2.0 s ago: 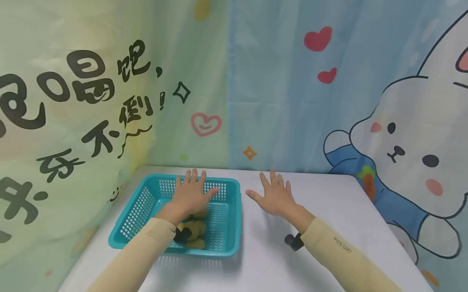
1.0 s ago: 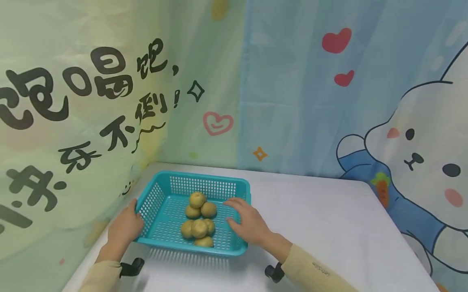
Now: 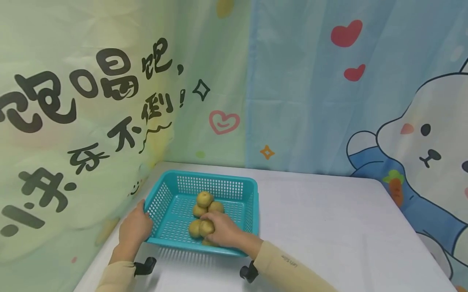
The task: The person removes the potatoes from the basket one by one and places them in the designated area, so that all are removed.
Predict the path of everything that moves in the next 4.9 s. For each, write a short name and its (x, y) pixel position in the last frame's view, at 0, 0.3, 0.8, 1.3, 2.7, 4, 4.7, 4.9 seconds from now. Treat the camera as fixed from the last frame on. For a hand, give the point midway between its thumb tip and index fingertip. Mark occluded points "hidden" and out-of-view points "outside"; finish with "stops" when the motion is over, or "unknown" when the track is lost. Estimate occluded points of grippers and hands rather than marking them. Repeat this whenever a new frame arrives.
round yellow potato: (207, 229) (207, 228) (232, 212) (248, 209) (271, 217) stops
right hand: (209, 226) (210, 224) (234, 208) (251, 205) (274, 210) (287, 208) (264, 187) (252, 183)

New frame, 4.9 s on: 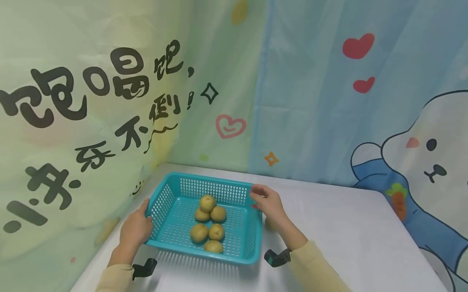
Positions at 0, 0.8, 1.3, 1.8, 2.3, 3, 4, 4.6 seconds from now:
round yellow potato: (207, 204) (207, 204) (207, 203) (206, 201) (220, 190) (259, 195) (292, 226) (295, 226)
right hand: (256, 189) (219, 188) (209, 198) (209, 196) (223, 187) (261, 191) (296, 220) (298, 220)

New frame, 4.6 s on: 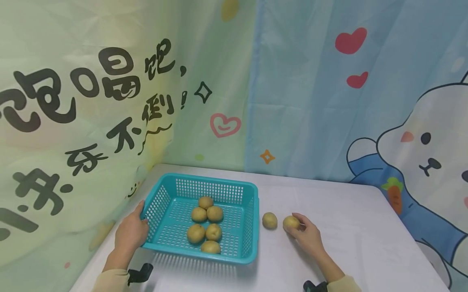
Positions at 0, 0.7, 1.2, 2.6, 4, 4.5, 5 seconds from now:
right hand: (295, 218) (293, 220) (294, 220) (250, 210) (217, 226) (216, 230) (217, 221)

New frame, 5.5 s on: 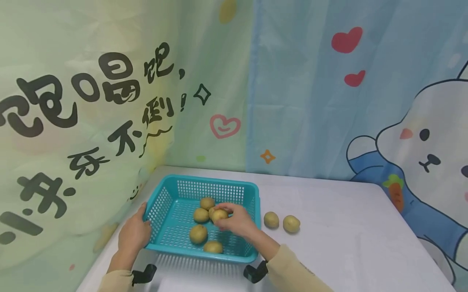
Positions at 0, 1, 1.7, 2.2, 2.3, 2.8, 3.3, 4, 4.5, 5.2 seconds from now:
round yellow potato: (220, 217) (271, 236) (304, 251) (311, 241) (311, 238) (310, 228) stops
right hand: (221, 214) (272, 232) (306, 246) (315, 235) (315, 233) (314, 223) (314, 222) (316, 225) (309, 218) (256, 215)

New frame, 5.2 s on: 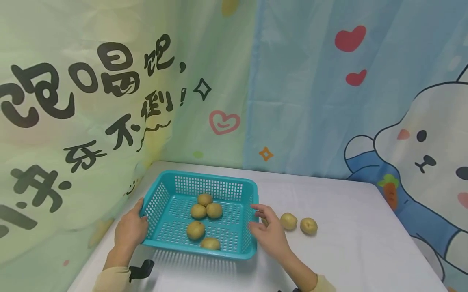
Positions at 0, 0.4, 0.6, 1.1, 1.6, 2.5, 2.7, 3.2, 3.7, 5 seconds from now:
oval yellow potato: (210, 244) (210, 244) (210, 244) (210, 244) (208, 242) (210, 242) (210, 233) (229, 216) (249, 222) (271, 243)
right hand: (255, 212) (228, 218) (222, 220) (212, 233) (211, 240) (212, 239) (211, 231) (231, 210) (249, 218) (272, 238)

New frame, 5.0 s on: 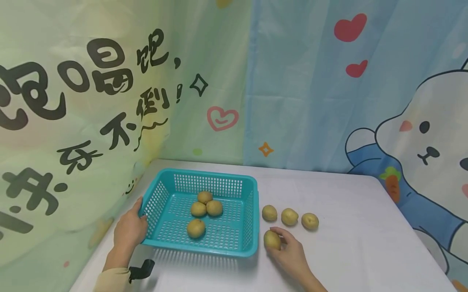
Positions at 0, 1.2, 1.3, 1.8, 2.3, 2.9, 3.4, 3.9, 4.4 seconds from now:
right hand: (273, 235) (281, 231) (284, 230) (281, 212) (261, 191) (240, 173) (226, 180) (220, 188) (217, 201)

